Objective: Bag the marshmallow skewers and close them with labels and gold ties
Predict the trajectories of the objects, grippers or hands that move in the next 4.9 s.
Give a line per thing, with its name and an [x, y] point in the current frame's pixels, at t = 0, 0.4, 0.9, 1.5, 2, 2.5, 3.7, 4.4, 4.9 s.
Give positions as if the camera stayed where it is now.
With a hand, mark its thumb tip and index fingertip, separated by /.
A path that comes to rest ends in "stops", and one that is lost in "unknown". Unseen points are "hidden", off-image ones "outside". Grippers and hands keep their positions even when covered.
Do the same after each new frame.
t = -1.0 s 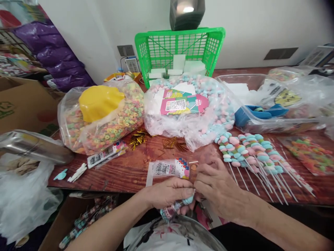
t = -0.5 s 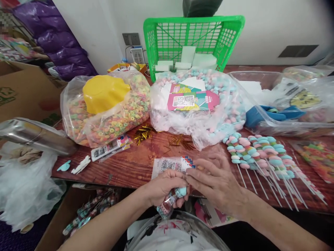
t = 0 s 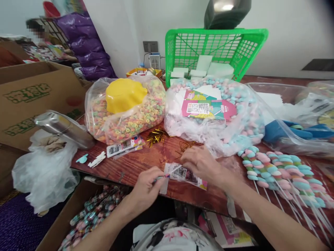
bagged marshmallow skewer: [156, 183] [151, 184] [163, 186] [210, 190] [225, 199] [227, 202] [225, 218] [217, 229] [240, 168]
gold twist tie: hidden hidden hidden [218, 176] [245, 188] [228, 183] [237, 202] hidden hidden
left hand: [165, 179]/[168, 185] [158, 169]/[158, 167] [164, 164]/[166, 166] [218, 175]/[216, 172] [238, 184]/[233, 183] [234, 190]/[236, 196] [242, 214]/[239, 216] [243, 246]/[236, 243] [248, 175]/[247, 170]
right hand: [185, 164]/[183, 166] [182, 156]/[180, 158] [183, 155]/[180, 157] [223, 181]/[220, 182] [262, 204]/[253, 198] [243, 195]/[235, 184] [244, 208]/[240, 214] [247, 236]/[244, 247] [261, 167]/[254, 176]

